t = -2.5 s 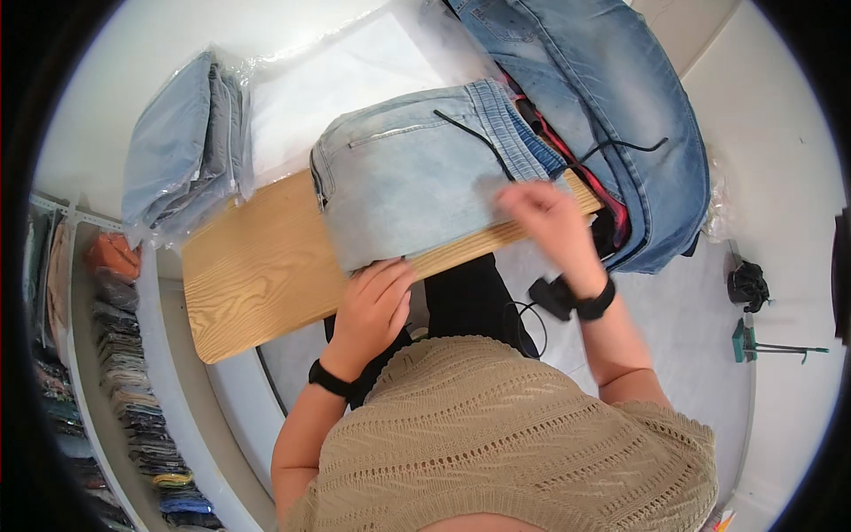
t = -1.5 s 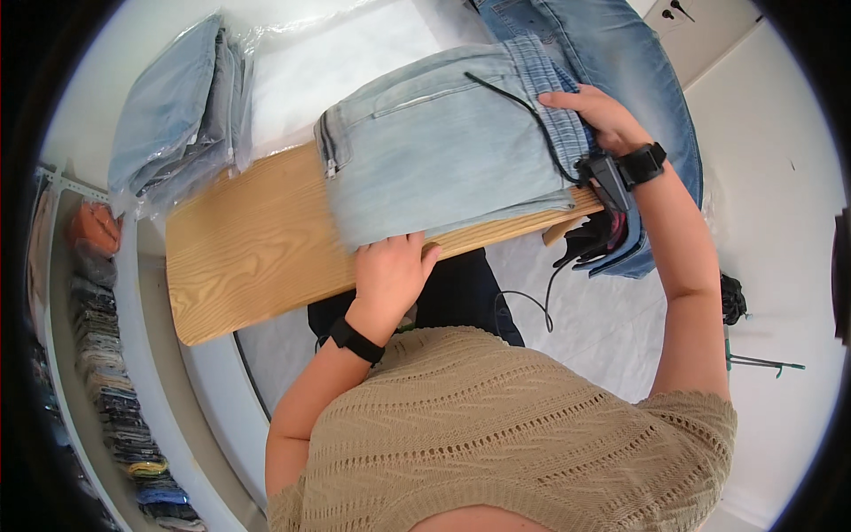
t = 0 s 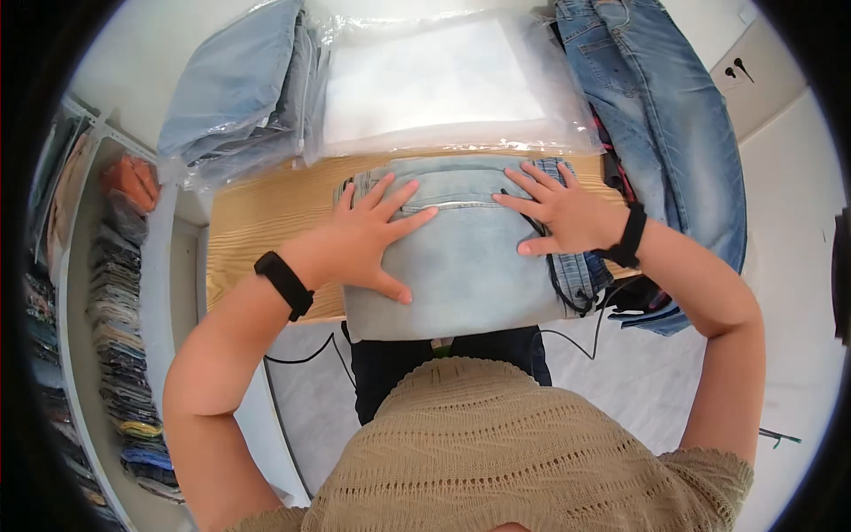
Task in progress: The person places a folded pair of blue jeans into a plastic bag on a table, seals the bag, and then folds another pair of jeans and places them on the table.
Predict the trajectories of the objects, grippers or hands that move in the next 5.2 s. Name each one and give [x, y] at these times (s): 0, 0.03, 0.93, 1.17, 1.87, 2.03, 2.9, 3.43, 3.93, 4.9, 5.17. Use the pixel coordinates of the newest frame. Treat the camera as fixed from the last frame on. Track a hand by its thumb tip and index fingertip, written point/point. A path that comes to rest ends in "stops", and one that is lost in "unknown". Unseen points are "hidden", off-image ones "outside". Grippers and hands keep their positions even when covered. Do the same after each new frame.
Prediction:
light blue drawstring jeans: [465, 247] [465, 249] [475, 249] [469, 246] [445, 246] [481, 252] [519, 257] [529, 253] [659, 261] [711, 291] [715, 292]
clear plastic zip bag: [439, 86] [439, 86] [439, 86] [439, 86] [439, 86] [439, 86] [439, 86] [458, 75] [475, 164] [492, 223] [516, 232]
left hand: [399, 297]/[428, 207] [401, 300]/[430, 210] [397, 285]/[423, 199] [348, 239]/[324, 194] [354, 270]/[336, 227] [406, 278]/[391, 221] [507, 242]/[496, 224] [359, 165]/[356, 163] [528, 271]/[532, 260] [459, 187]/[443, 146] [480, 315]/[487, 289]

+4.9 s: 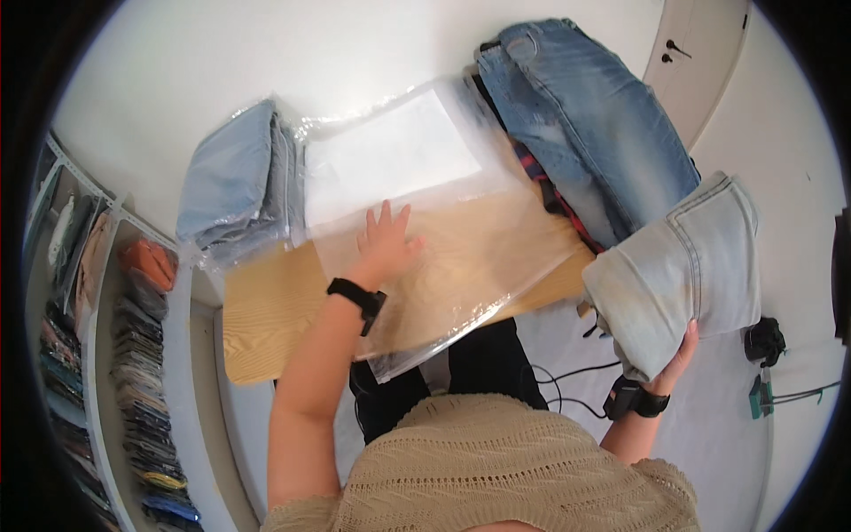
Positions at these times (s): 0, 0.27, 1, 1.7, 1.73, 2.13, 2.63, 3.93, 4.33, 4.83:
light blue drawstring jeans: [673, 273] [677, 272] [632, 276] [582, 275] [579, 277] [483, 325] [447, 225] [437, 172] [436, 174] [422, 198]
clear plastic zip bag: [445, 266] [443, 263] [434, 267] [413, 267] [413, 269] [402, 241] [424, 233] [408, 219] [409, 221] [409, 239]
left hand: [417, 242]/[401, 211] [445, 344]/[446, 321] [432, 341]/[429, 333] [388, 313]/[408, 282] [382, 312]/[409, 276] [375, 276]/[402, 219] [467, 298]/[514, 259] [454, 351]/[485, 326] [441, 351]/[466, 325] [432, 352]/[458, 324]
right hand: [693, 317]/[669, 293] [698, 313]/[679, 290] [663, 320]/[641, 295] [621, 314]/[620, 274] [613, 315]/[612, 274] [520, 330]/[511, 295] [481, 240]/[483, 233] [437, 142]/[453, 135] [435, 128]/[466, 133] [484, 160]/[496, 146]

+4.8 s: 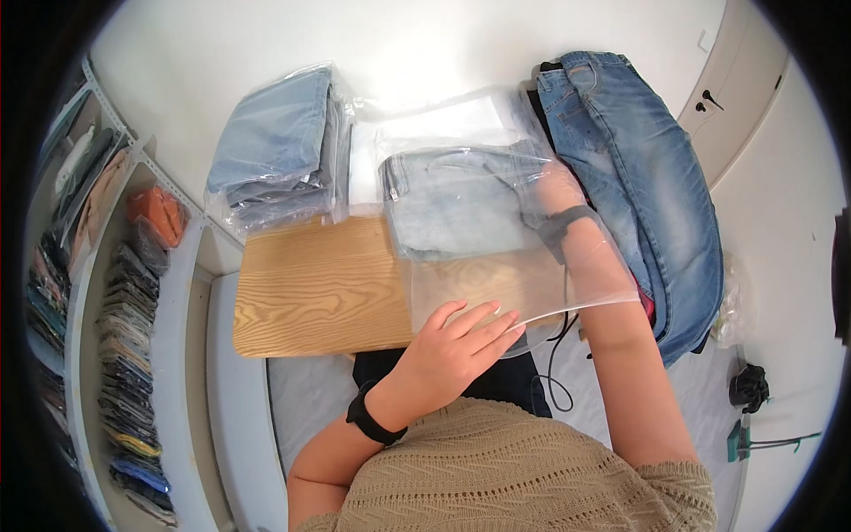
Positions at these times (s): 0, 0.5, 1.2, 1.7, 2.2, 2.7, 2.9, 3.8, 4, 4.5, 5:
light blue drawstring jeans: [463, 202] [475, 196] [456, 181] [444, 188] [456, 176] [451, 178] [453, 175] [457, 175] [447, 177] stops
clear plastic zip bag: [492, 234] [491, 244] [474, 240] [467, 240] [475, 231] [469, 235] [474, 237] [480, 235] stops
left hand: [484, 348]/[514, 323] [470, 377]/[495, 359] [479, 391]/[500, 372] [470, 386]/[496, 362] [453, 383]/[480, 364] [446, 391]/[472, 376] [445, 391]/[471, 378] [458, 382]/[478, 371] [455, 382]/[474, 366] [454, 380]/[471, 370] [447, 377]/[469, 370]
right hand: [529, 177]/[541, 165] [459, 248]/[467, 209] [461, 200]/[457, 203] [460, 213]/[463, 214] [464, 198]/[458, 196] [469, 193]/[468, 195] [474, 190]/[477, 195] [528, 224]/[522, 220] [480, 162]/[462, 161] [431, 141]/[400, 152] [391, 165]/[384, 174]

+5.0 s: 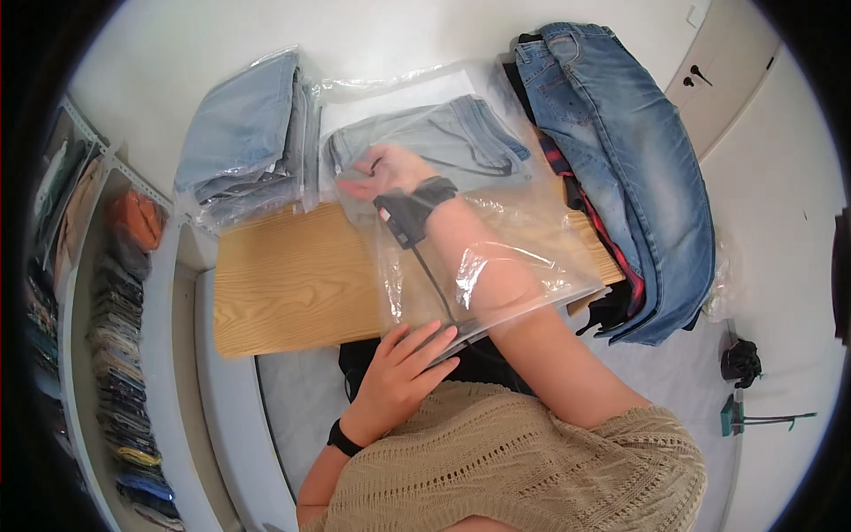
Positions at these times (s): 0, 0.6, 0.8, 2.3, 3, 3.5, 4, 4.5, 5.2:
light blue drawstring jeans: [428, 152] [433, 150] [423, 158] [426, 162] [426, 162] [424, 157] [439, 183] [443, 218] [444, 222]
clear plastic zip bag: [459, 213] [459, 211] [452, 219] [457, 247] [452, 236] [441, 217] [448, 246] [452, 278] [454, 277]
left hand: [430, 368]/[452, 360] [428, 367]/[450, 358] [422, 372]/[443, 362] [361, 372]/[356, 398] [333, 218]/[343, 225] [357, 197]/[358, 197] [351, 230]/[350, 221] [326, 334]/[334, 330] [338, 326]/[345, 307]
right hand: [364, 147]/[358, 157] [390, 115]/[377, 117] [377, 155]/[372, 152] [480, 344]/[472, 338] [537, 178]/[544, 180] [505, 166]/[499, 178] [538, 214]/[531, 204] [581, 294]/[572, 296] [561, 277]/[552, 268]

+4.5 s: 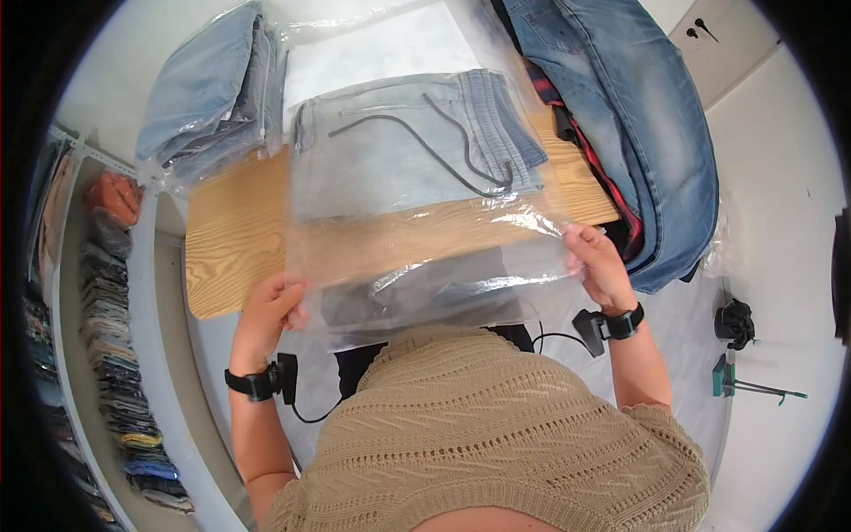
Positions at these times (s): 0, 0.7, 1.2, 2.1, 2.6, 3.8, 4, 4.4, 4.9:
light blue drawstring jeans: [412, 146] [413, 150] [410, 132] [417, 148] [422, 169] [406, 162] [408, 159] [400, 160] [408, 162]
clear plastic zip bag: [425, 213] [428, 212] [417, 183] [416, 155] [425, 173] [411, 164] [412, 160] [404, 161] [410, 165]
left hand: [293, 284]/[303, 278] [307, 274]/[313, 253] [272, 203]/[289, 212] [264, 221]/[278, 222] [281, 232]/[292, 250] [398, 228]/[390, 171] [396, 224]/[389, 169] [379, 200]/[381, 126] [378, 199]/[381, 128]
right hand: [573, 232]/[563, 233] [550, 212]/[540, 202] [573, 168]/[555, 167] [562, 175]/[550, 180] [575, 190]/[570, 193] [444, 195]/[444, 154] [445, 193]/[446, 153] [432, 193]/[418, 145] unknown

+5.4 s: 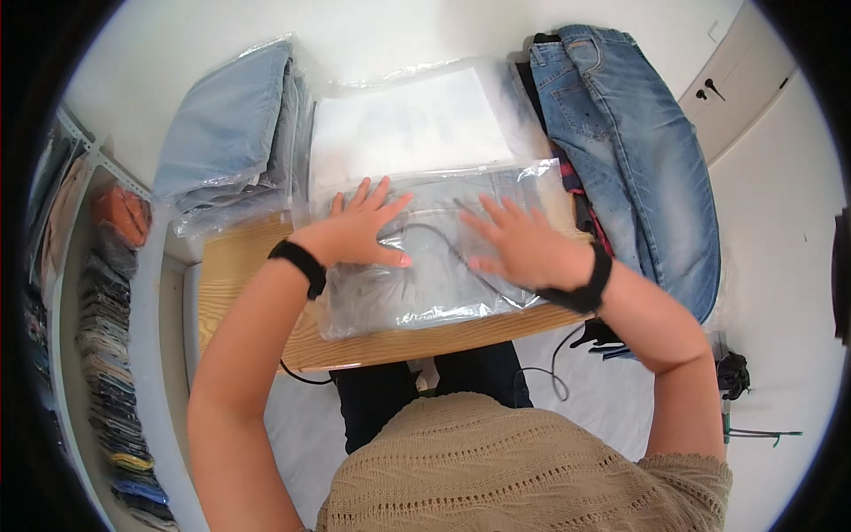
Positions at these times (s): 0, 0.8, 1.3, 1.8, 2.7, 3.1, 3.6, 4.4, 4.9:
light blue drawstring jeans: [432, 250] [436, 249] [439, 247] [443, 244] [442, 249] [457, 234] [460, 162] [463, 294] [456, 285]
clear plastic zip bag: [436, 247] [439, 246] [444, 242] [449, 240] [442, 249] [457, 231] [460, 165] [467, 294] [459, 285]
right hand: [476, 264]/[469, 212] [512, 285]/[507, 233] [494, 163]/[488, 152] [553, 154]/[551, 149] [543, 298]/[529, 254] [554, 274]/[573, 219] [542, 181]/[546, 148] [573, 284]/[573, 267] [570, 266]/[564, 258]

